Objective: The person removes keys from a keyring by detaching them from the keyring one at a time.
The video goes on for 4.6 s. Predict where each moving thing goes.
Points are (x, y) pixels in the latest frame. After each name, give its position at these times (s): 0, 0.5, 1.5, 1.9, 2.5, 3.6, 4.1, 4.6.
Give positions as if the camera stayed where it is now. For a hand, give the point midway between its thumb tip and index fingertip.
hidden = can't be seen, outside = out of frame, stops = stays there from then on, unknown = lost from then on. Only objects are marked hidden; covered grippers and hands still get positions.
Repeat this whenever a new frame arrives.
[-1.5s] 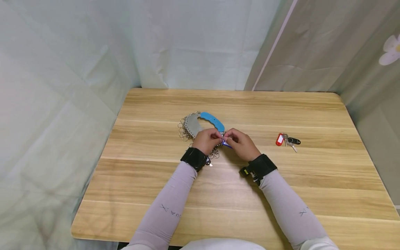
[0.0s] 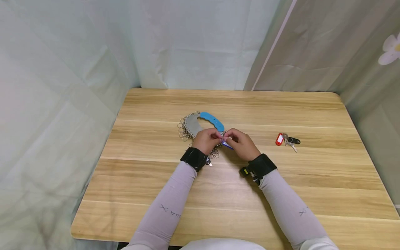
key with blue tag: (227, 145) (227, 147) (224, 144) (224, 144) (223, 145) (223, 144) (225, 144) (229, 136)
right hand: (217, 138) (217, 138) (217, 139) (217, 139) (217, 139) (217, 139) (220, 137) (226, 132)

